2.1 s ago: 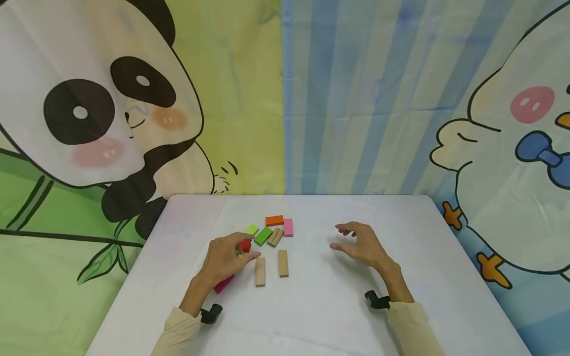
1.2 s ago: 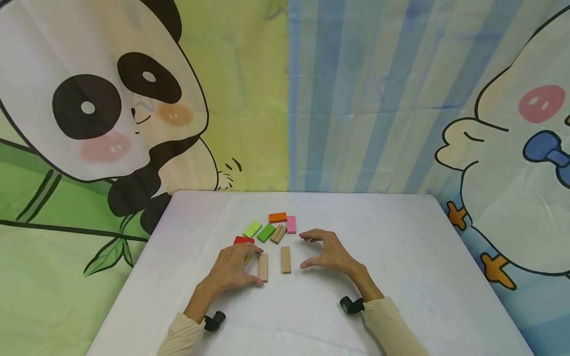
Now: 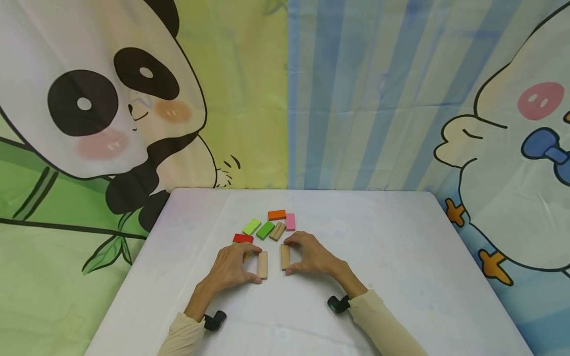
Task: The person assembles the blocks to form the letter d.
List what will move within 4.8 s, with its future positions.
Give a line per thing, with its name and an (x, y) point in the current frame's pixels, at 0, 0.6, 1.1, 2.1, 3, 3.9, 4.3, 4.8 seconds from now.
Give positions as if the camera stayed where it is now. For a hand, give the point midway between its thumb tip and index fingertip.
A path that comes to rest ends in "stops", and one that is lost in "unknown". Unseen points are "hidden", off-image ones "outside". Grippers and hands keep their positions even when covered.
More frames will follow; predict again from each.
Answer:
plain wooden block: (262, 265) (275, 270) (299, 272) (344, 264) (348, 260) stops
plain wooden block: (285, 257) (300, 255) (328, 247) (343, 232) stops
left hand: (259, 268) (273, 272) (297, 273) (342, 265) (345, 263) stops
right hand: (282, 260) (298, 258) (325, 249) (341, 232) stops

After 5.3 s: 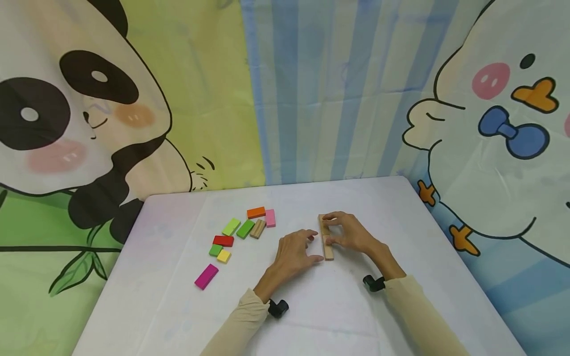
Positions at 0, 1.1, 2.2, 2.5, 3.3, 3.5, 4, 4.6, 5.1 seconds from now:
dark-striped wooden block: (257, 228) (257, 228) (259, 230) (259, 229) (262, 236) (267, 243) (281, 246) (294, 236) (301, 223)
left hand: (318, 247) (252, 230) (253, 229) (254, 230) (258, 238) (264, 243) (278, 248) (290, 238) (298, 224)

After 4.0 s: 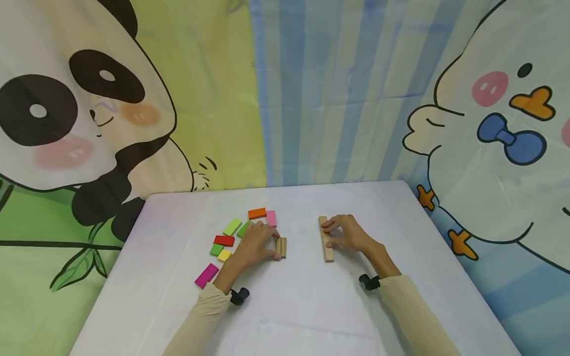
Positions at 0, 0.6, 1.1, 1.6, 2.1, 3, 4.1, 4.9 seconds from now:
dark-striped wooden block: (281, 247) (294, 237) (301, 225) (307, 214) (307, 212) (315, 208) (321, 208) (321, 209)
left hand: (278, 248) (290, 239) (298, 226) (302, 215) (303, 213) (310, 208) (316, 208) (316, 209)

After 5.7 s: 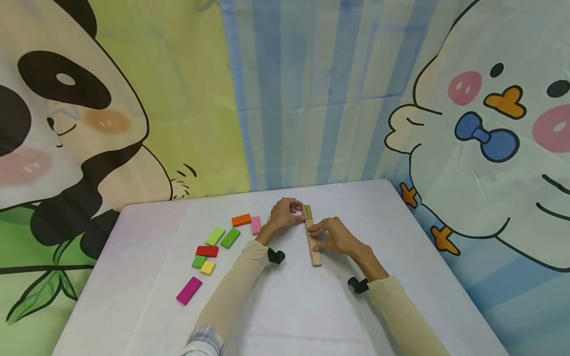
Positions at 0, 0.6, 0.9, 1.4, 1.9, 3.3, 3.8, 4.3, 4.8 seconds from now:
light pink block: (256, 224) (256, 224) (256, 224) (256, 224) (256, 224) (273, 210) (281, 203) (291, 199) (293, 198)
left hand: (302, 212) (280, 210) (265, 215) (254, 226) (255, 226) (268, 211) (276, 205) (286, 201) (288, 199)

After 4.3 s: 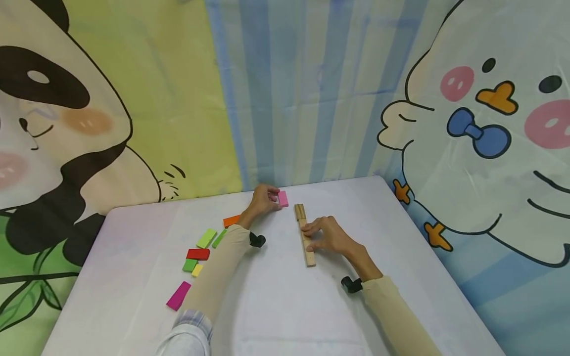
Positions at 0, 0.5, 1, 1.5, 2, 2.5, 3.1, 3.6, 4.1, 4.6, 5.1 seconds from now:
light pink block: (283, 199) (286, 197) (290, 197) (293, 196) stops
left hand: (278, 200) (280, 199) (285, 197) (287, 196) (291, 196) (292, 197) (292, 197) (292, 196) (274, 193) (236, 207) (222, 218)

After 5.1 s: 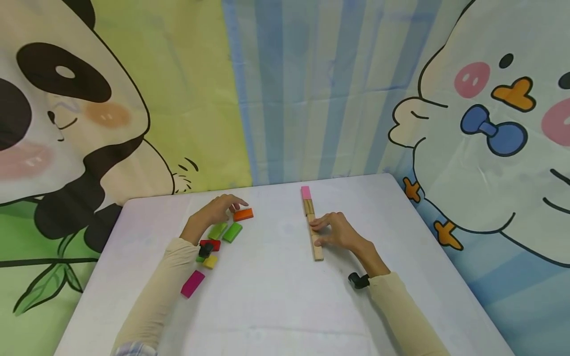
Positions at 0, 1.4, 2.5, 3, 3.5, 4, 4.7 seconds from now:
orange block: (243, 215) (248, 214) (260, 213) (271, 215) (284, 216) (290, 215) (295, 215)
left hand: (233, 211) (243, 213) (253, 216) (264, 217) (278, 218) (284, 218) (288, 217)

